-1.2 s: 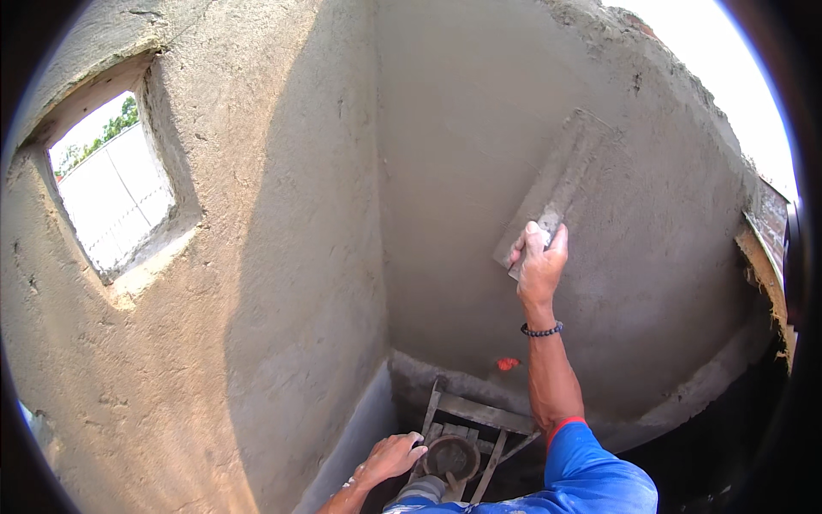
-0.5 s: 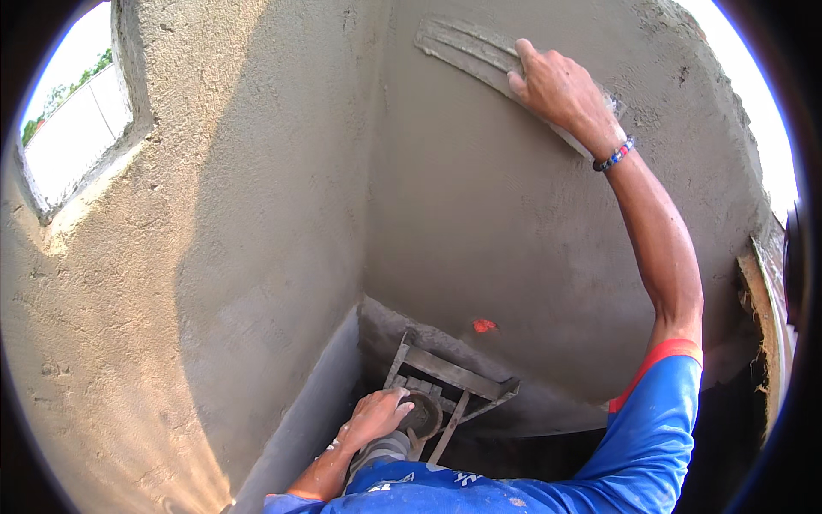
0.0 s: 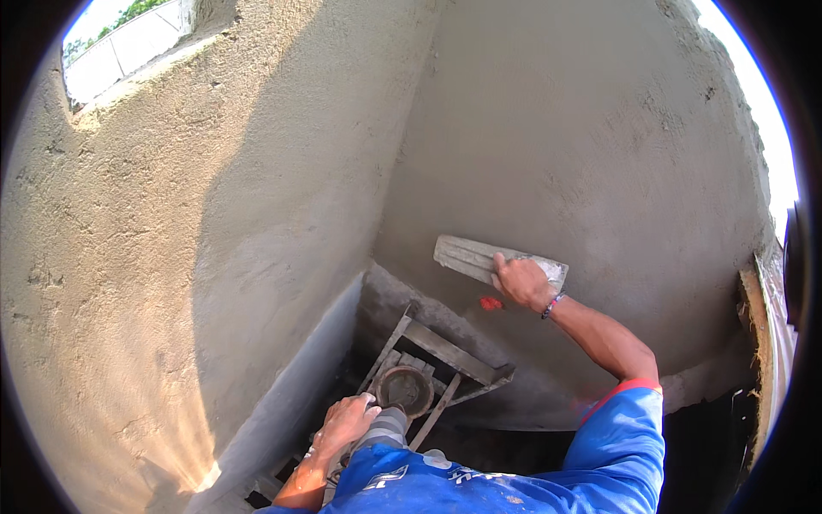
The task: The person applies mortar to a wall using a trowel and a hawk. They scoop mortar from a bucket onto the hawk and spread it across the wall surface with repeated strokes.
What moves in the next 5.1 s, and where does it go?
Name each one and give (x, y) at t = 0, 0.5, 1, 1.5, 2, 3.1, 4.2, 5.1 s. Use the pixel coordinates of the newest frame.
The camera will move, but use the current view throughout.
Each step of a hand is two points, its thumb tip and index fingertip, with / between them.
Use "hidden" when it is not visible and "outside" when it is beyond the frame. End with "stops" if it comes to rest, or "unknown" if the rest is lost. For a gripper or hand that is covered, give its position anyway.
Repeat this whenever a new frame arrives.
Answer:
long rectangular plastering trowel: (501, 265) (511, 102) (461, 217) (501, 178) (486, 279) (564, 131) (579, 129) (525, 137)
left hand: (383, 407)/(375, 398) (403, 399)/(397, 387) (389, 407)/(381, 400) (364, 417)/(357, 407) (385, 408)/(378, 397) (379, 410)/(372, 400) (391, 409)/(383, 400) (378, 415)/(369, 408)
right hand: (506, 269)/(512, 258) (508, 94)/(521, 86) (453, 224)/(454, 211) (501, 206)/(517, 197) (476, 287)/(477, 277) (576, 166)/(594, 158) (565, 121)/(583, 110) (514, 146)/(531, 134)

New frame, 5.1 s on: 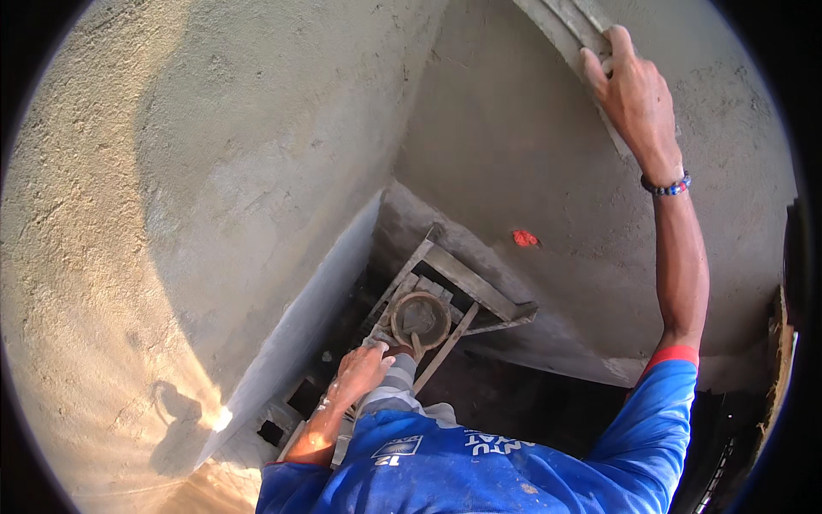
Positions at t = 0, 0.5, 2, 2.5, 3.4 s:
long rectangular plastering trowel: (593, 54) (499, 184) (625, 148) (562, 269) (463, 366)
left hand: (392, 359)/(382, 350) (393, 359)/(384, 348) (399, 356)/(391, 344) (427, 355)/(425, 340) (464, 371)/(462, 371)
right hand: (580, 62)/(601, 53) (492, 192)/(492, 179) (635, 185)/(653, 178) (557, 271)/(559, 259) (465, 370)/(460, 361)

